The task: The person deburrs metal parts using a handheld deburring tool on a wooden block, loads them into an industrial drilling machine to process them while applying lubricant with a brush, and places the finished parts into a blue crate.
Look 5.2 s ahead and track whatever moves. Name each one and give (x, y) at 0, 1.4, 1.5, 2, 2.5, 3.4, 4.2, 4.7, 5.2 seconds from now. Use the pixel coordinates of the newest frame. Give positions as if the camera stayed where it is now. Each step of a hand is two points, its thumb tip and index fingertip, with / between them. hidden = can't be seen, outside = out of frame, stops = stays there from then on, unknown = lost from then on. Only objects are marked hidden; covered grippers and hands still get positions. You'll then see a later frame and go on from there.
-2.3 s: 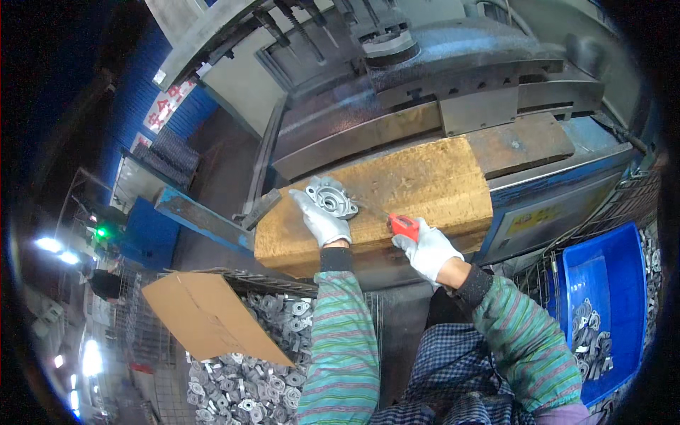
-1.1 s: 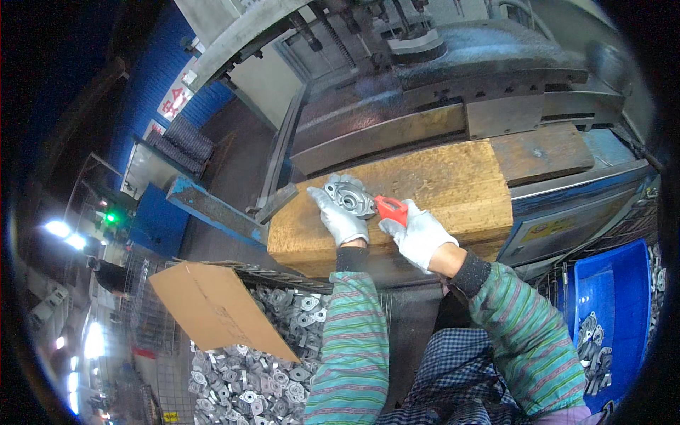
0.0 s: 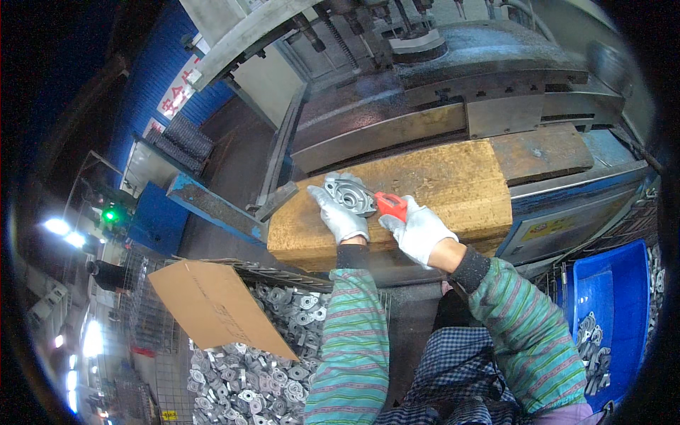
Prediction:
red air blow gun: (390, 206) (536, 174) (596, 131) (614, 164) stops
small wooden-handled brush: hidden hidden hidden hidden (620, 67) (613, 61) outside outside (461, 29)
left hand: (306, 188)/(336, 178) (304, 184)/(332, 174) (303, 185)/(331, 173) (302, 185)/(328, 179) (301, 188)/(331, 190) (304, 193)/(327, 193) (305, 195)/(329, 183) (308, 194)/(334, 183) (311, 195)/(337, 182)
right hand: (385, 219)/(400, 210) (528, 192)/(531, 167) (579, 142)/(586, 124) (608, 149)/(620, 136) (626, 86)/(630, 79) unknown

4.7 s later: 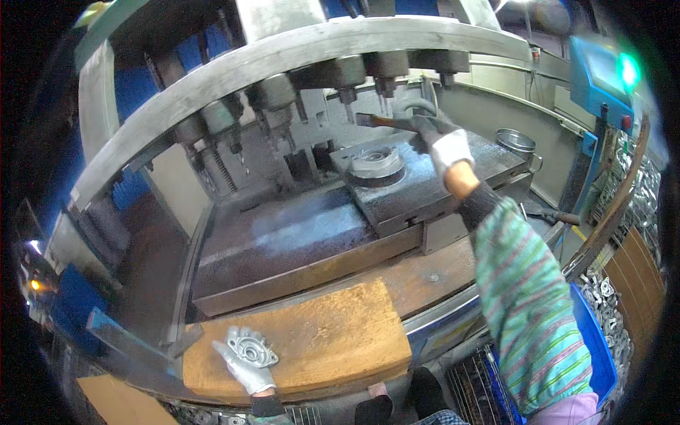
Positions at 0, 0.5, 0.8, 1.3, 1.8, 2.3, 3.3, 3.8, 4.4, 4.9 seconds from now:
red air blow gun: (519, 261) (519, 261) (519, 261) (519, 261) (519, 261) (519, 261) (519, 261) (519, 261) (515, 260) (442, 206)
small wooden-handled brush: (386, 122) (348, 169) (318, 180) (289, 220) (328, 186) (385, 157) (534, 135) (532, 141) (540, 143) (540, 143)
cast metal flange part: (252, 350) (255, 350) (255, 349) (258, 348) (257, 347) (255, 348) (248, 351) (245, 337) (246, 346) (250, 344)
left hand: (212, 343)/(236, 329) (215, 343)/(239, 328) (216, 342)/(240, 327) (220, 342)/(242, 325) (218, 341)/(242, 324) (215, 342)/(235, 326) (212, 337)/(236, 343) (220, 325)/(246, 323) (209, 336)/(227, 321) (211, 336)/(232, 321)
right hand: (418, 118)/(413, 126) (384, 165)/(387, 168) (343, 175)/(346, 177) (335, 211)/(334, 210) (355, 181)/(363, 179) (413, 152)/(419, 157) (545, 141)/(538, 142) (540, 140)/(542, 148) (504, 259)/(525, 256) (430, 221)/(440, 211)

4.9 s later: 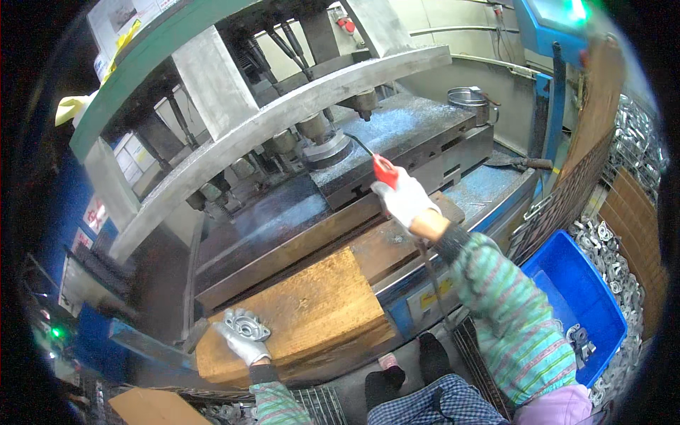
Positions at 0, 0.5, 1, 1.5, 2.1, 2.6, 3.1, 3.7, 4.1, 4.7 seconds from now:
red air blow gun: (386, 172) (343, 170) (334, 339) (320, 345) (319, 339) (316, 340) (315, 346) (313, 336) (301, 336) (284, 338)
right hand: (379, 188)/(392, 178) (343, 183)/(354, 178) (329, 352)/(338, 336) (316, 358)/(328, 350) (312, 349)/(325, 344) (311, 352)/(325, 344) (312, 358)/(326, 349) (307, 345)/(317, 335) (297, 347)/(306, 332) (283, 349)/(291, 332)

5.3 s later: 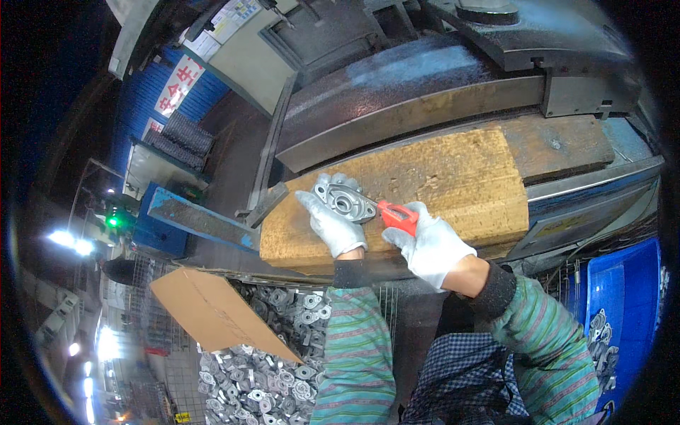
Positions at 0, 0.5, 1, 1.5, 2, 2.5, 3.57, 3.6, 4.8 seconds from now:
red air blow gun: (396, 216) (410, 219) (629, 166) (628, 179) stops
cast metal flange part: (345, 202) (345, 200) (437, 279) (494, 325) (497, 324) (536, 337) (569, 288) (569, 287) (597, 286)
left hand: (295, 194)/(328, 178) (296, 193)/(326, 177) (392, 242)/(425, 239) (459, 280)/(491, 287) (464, 283)/(495, 292) (517, 299)/(529, 303) (430, 298)/(441, 307) (430, 297)/(441, 306) (452, 296)/(455, 303)
right hand: (388, 232)/(401, 214) (407, 236)/(418, 214) (613, 155)/(621, 144) (528, 320)/(521, 296) (524, 330)/(516, 304) (540, 333)/(529, 329) (566, 287)/(569, 295) (563, 289)/(567, 296) (598, 287)/(594, 282)

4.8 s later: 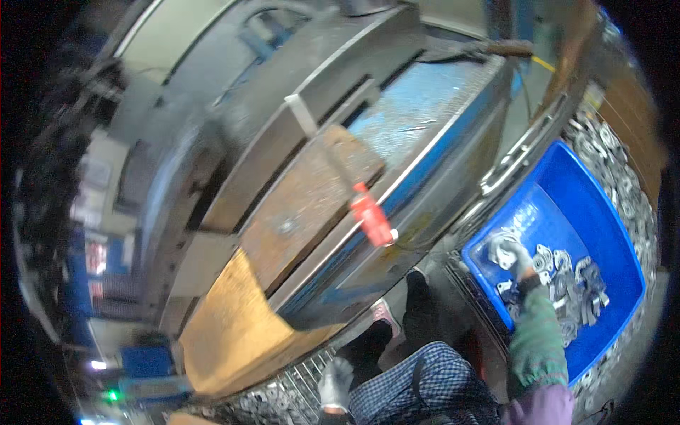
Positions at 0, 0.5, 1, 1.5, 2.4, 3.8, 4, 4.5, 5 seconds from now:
red air blow gun: (370, 217) (370, 217) (370, 217) (370, 217) (411, 163) (239, 394) (237, 394) (227, 383) (214, 374)
cast metal flange part: (503, 250) (319, 357) (214, 330) (205, 342) (208, 335) (199, 360) (200, 361) (202, 359) (205, 353)
left hand: (330, 361)/(341, 363) (344, 363)/(295, 326) (232, 329)/(205, 305) (322, 384)/(313, 365) (217, 329)/(192, 321) (183, 358)/(187, 353) (184, 358)/(188, 352) (184, 358)/(187, 345) (186, 354)/(191, 340)
right hand: (507, 246)/(499, 244) (328, 360)/(319, 315) (341, 289)/(353, 241) (338, 335)/(337, 294) (389, 180)/(416, 146) (254, 390)/(263, 370) (252, 391)/(261, 371) (238, 382)/(247, 363) (226, 372)/(235, 355)

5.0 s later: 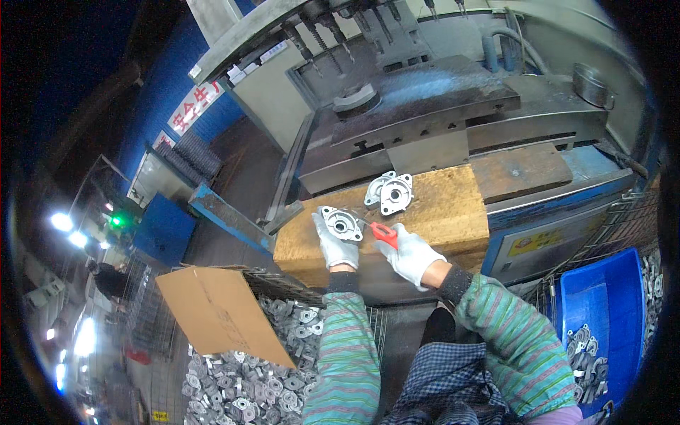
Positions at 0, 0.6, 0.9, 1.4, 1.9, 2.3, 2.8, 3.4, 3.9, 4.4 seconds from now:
red air blow gun: (385, 235) (436, 234) (442, 239) (417, 263) (425, 268) (428, 264) (413, 246) (408, 234) (439, 242) (444, 247)
cast metal flange part: (395, 194) (398, 191) (396, 192) (360, 219) (367, 220) (367, 220) (365, 222) (365, 222) (347, 221) (330, 221)
left hand: (316, 214)/(332, 206) (392, 189)/(379, 177) (395, 183)/(391, 182) (335, 211)/(358, 203) (341, 210)/(357, 203) (344, 209)/(352, 202) (351, 214)/(347, 205) (365, 218)/(345, 205) (337, 199)/(323, 186) (399, 190)/(375, 174)
right hand: (380, 245)/(393, 238) (429, 247)/(442, 239) (431, 251)/(443, 242) (409, 278)/(421, 267) (418, 281)/(430, 269) (421, 276)/(434, 266) (404, 258)/(418, 249) (403, 246)/(415, 238) (431, 253)/(443, 246) (436, 258)/(449, 250)

